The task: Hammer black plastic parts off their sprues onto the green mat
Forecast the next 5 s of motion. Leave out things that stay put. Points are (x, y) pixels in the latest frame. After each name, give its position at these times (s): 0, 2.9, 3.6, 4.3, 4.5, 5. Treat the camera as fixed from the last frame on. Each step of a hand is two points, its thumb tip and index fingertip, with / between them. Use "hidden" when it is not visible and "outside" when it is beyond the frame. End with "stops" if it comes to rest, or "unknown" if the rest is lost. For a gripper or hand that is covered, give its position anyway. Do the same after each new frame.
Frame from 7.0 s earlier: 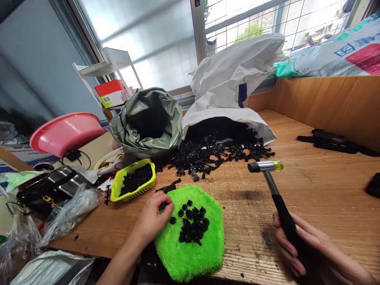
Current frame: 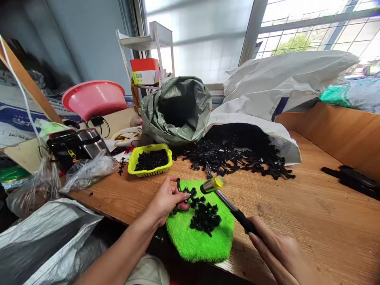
small mallet with yellow tip and black grip: (237, 214) hidden (242, 220) (230, 202) (224, 211) (224, 210)
black plastic sprue with parts: (180, 195) (185, 205) stops
left hand: (192, 194)/(179, 182) (190, 197)/(192, 196) (191, 198)/(194, 198) (190, 198)/(192, 201) stops

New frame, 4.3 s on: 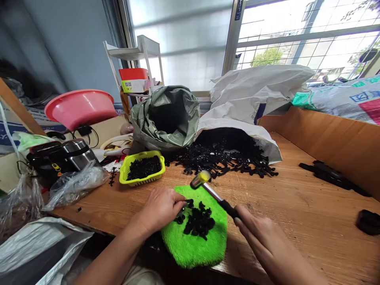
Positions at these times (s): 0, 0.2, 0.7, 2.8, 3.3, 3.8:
small mallet with yellow tip and black grip: (222, 203) (217, 212) (217, 211) hidden hidden (222, 212)
black plastic sprue with parts: (183, 210) (181, 212) (182, 212) (190, 188) (189, 188) (187, 185)
left hand: (184, 203)/(186, 205) (184, 203)/(185, 206) (183, 204)/(184, 207) (193, 187)/(188, 185) stops

